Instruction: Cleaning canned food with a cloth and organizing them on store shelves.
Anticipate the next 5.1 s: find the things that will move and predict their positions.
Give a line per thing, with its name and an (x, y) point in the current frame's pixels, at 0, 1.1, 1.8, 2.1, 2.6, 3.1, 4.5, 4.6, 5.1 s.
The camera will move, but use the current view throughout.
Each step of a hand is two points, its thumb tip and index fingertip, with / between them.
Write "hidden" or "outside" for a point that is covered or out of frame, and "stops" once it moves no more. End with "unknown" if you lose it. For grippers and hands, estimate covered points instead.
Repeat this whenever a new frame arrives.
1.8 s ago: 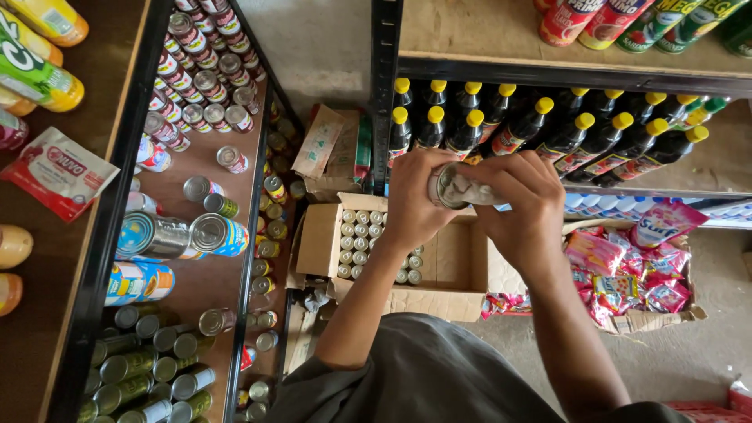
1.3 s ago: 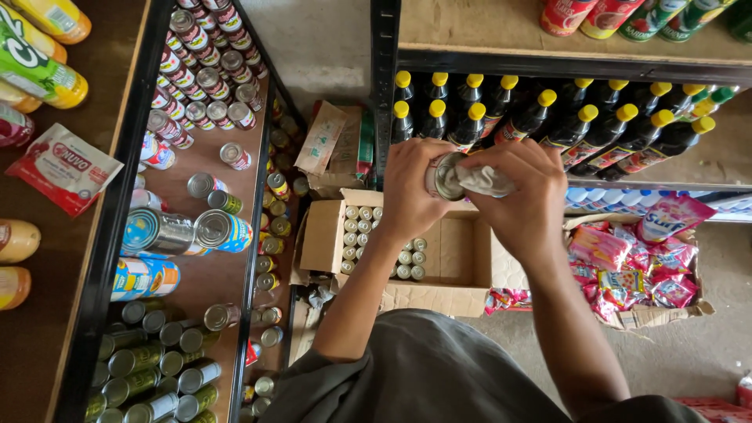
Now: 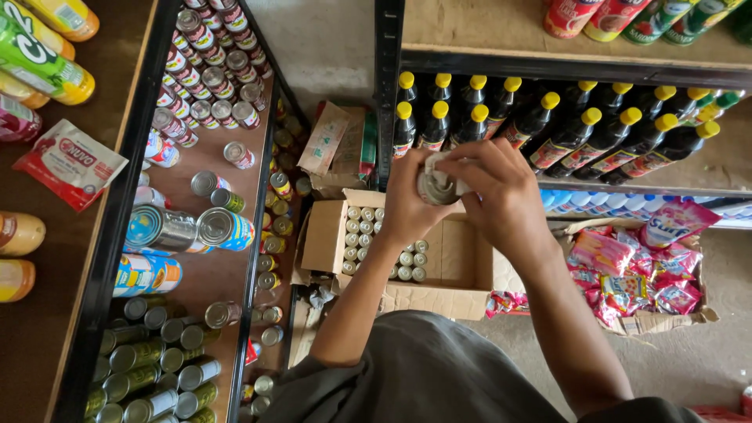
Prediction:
white-labelled tuna can: (438, 181) (522, 219) (533, 233) (544, 220) (597, 272) (604, 284) (438, 172) (445, 172) (445, 161)
small white cloth: (444, 177) (542, 243) (558, 246) (608, 259) (656, 264) (663, 266) (442, 182) (438, 182) (461, 162)
left hand: (456, 197)/(441, 159) (529, 238)/(542, 202) (543, 254)/(560, 215) (555, 234)/(557, 196) (622, 244)/(639, 245) (630, 256)/(639, 246) (425, 147)/(433, 158) (426, 141)/(433, 158) (425, 138)/(430, 148)
right hand: (461, 174)/(444, 168) (547, 236)/(540, 225) (570, 245)/(561, 233) (613, 238)/(608, 211) (591, 302)/(667, 259) (577, 313)/(654, 280) (463, 186)/(443, 172) (459, 191)/(443, 183) (468, 174)/(465, 167)

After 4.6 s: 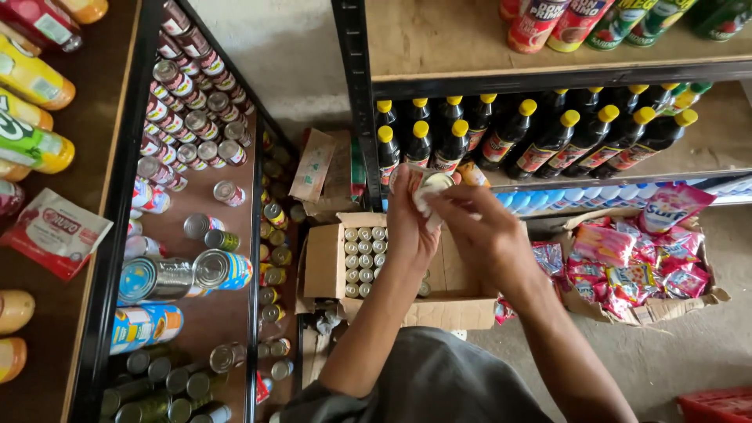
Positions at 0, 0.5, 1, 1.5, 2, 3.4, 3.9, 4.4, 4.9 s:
white-labelled tuna can: (434, 192) (433, 181) (430, 181) (422, 173) (428, 175) (436, 175) stops
small white cloth: (427, 204) (446, 184) (445, 183) (440, 190) (445, 206) (435, 192) (457, 197) (452, 192) (452, 199)
left hand: (412, 164)/(420, 179) (411, 161)/(417, 170) (416, 157)/(412, 170) (408, 152)/(408, 167) (417, 151)/(415, 165) (421, 152)/(430, 162) (430, 153)/(427, 168) stops
right hand: (448, 211)/(431, 206) (455, 194)/(450, 188) (450, 190)/(444, 189) (443, 194)/(436, 192) (443, 198)/(436, 200) (451, 188)/(440, 193) (460, 196)/(451, 198) stops

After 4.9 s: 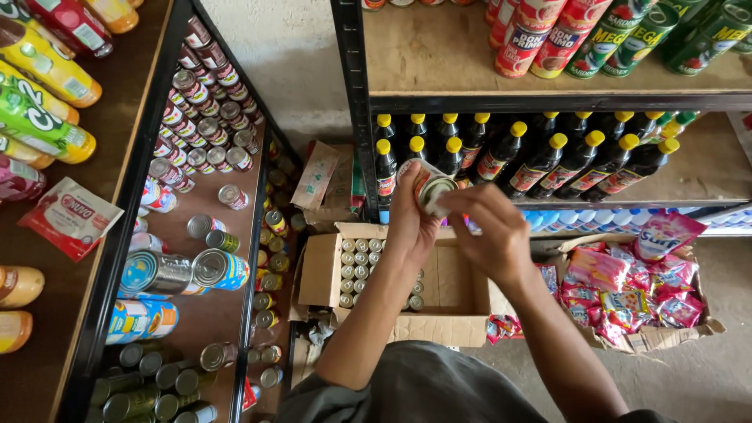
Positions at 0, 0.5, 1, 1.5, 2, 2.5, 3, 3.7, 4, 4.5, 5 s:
white-labelled tuna can: (429, 188) (436, 184) (425, 189) (429, 186) (430, 184) (428, 188) (417, 116) (464, 11) outside hidden hidden
small white cloth: (439, 206) (433, 203) (434, 211) (433, 202) (442, 193) (440, 196) (484, 111) (466, 104) (462, 104) (467, 119) (460, 235)
left hand: (421, 162)/(421, 176) (429, 164)/(434, 176) (416, 161)/(426, 171) (422, 164)/(421, 180) (422, 161)/(425, 176) (416, 160)/(426, 174) (438, 106)/(391, 91) (484, 25)/outside (480, 20)/(455, 0) (453, 119)/(453, 103) (443, 241)/(440, 230)
right hand: (447, 204)/(437, 203) (447, 206)/(437, 207) (442, 213)/(432, 213) (440, 205)/(434, 205) (446, 202)/(443, 201) (445, 202)/(440, 202) (486, 113)/(489, 111) (468, 111)/(469, 98) (464, 108)/(466, 96) (466, 125)/(470, 115) (460, 236)/(463, 228)

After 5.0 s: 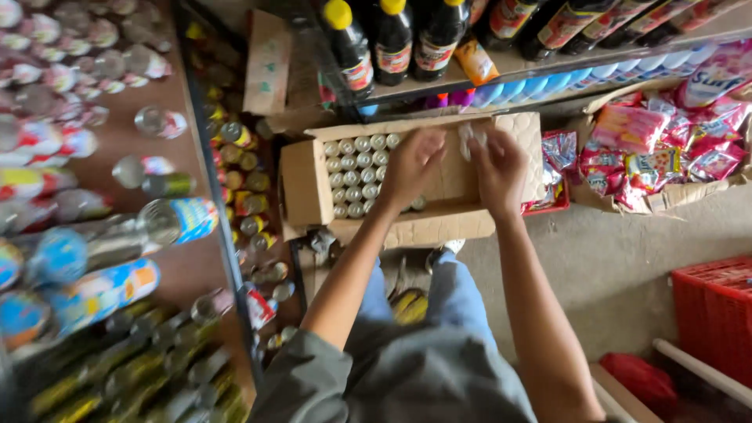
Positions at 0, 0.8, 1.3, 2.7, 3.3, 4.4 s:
small white cloth: (471, 141) (466, 191) (477, 171) (463, 151) (443, 201) (479, 149)
white-labelled tuna can: hidden (423, 178) (448, 168) (450, 148) (445, 143) (466, 155)
left hand: (447, 150)/(443, 135) (428, 185)/(420, 169) (445, 163)/(431, 136) (445, 122)/(452, 85) (423, 117)/(451, 94) (446, 121)/(466, 113)
right hand: (471, 142)/(476, 130) (466, 192)/(466, 186) (485, 176)/(473, 162) (471, 165)/(462, 170) (458, 193)/(448, 206) (495, 173)/(476, 178)

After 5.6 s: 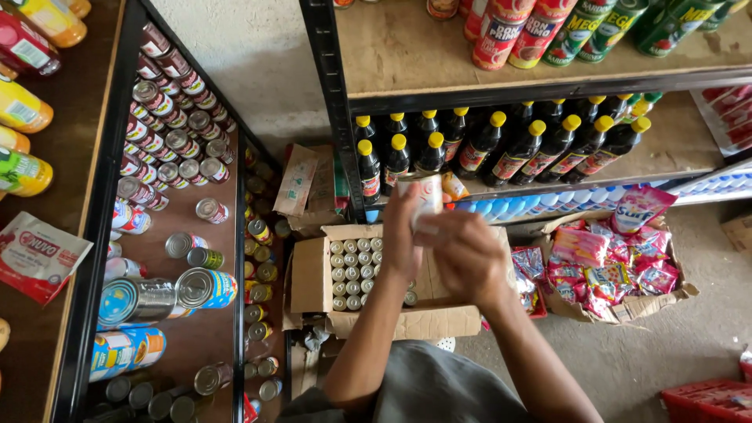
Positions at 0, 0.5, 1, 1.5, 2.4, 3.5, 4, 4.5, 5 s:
small white cloth: (425, 224) (441, 185) (434, 212) (434, 220) (462, 222) (552, 228) (510, 231) (460, 229) (421, 233)
white-labelled tuna can: (421, 204) (437, 209) (432, 191) (437, 192) (457, 199) (527, 244) (498, 227) (455, 226) (418, 203)
left hand: (414, 191)/(425, 184) (431, 185)/(445, 174) (424, 172)/(440, 173) (425, 168)/(446, 170) (457, 179)/(468, 175) (529, 216)/(540, 218) (496, 210)/(511, 209) (454, 208)/(466, 194) (401, 189)/(430, 184)
right hand: (433, 228)/(418, 237) (452, 200)/(436, 209) (445, 215)/(431, 225) (445, 225)/(430, 234) (469, 226)/(454, 231) (554, 241)/(538, 243) (515, 246)/(499, 246) (461, 262)/(454, 241) (409, 312)/(413, 241)

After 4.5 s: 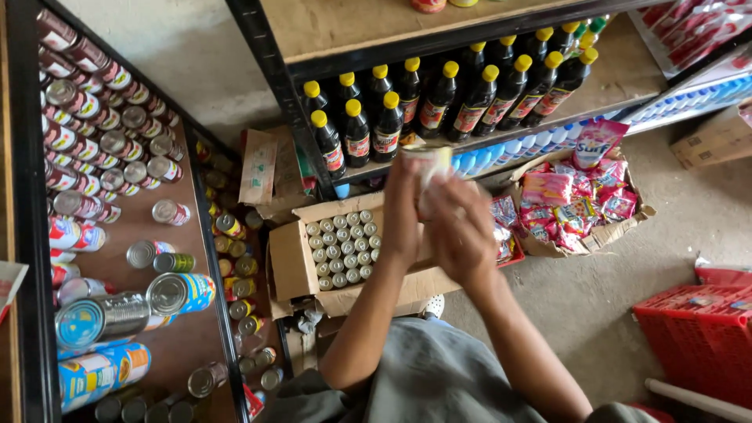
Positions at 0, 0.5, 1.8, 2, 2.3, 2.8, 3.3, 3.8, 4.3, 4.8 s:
small white cloth: (432, 179) (394, 190) (605, 254) (688, 285) (674, 293) (662, 272) (620, 269) (602, 265) (631, 260) (675, 240)
white-labelled tuna can: (428, 179) (387, 160) (574, 219) (619, 261) (635, 260) (627, 253) (624, 248) stops
left hand: (424, 158)/(434, 144) (368, 146)/(397, 140) (580, 190)/(599, 205) (627, 227)/(644, 228) (639, 227)/(657, 231) (635, 225)/(634, 233) (636, 220)/(632, 231) (643, 219)/(632, 230) (627, 222)/(620, 231) (637, 216)/(627, 227)
right hand: (438, 212)/(427, 192) (392, 270)/(387, 199) (596, 268)/(594, 257) (670, 293)/(672, 285) (665, 304)/(664, 298) (647, 280)/(642, 278) (619, 275)/(617, 272) (608, 269)/(616, 266) (628, 264)/(641, 256) (651, 252)/(668, 242)

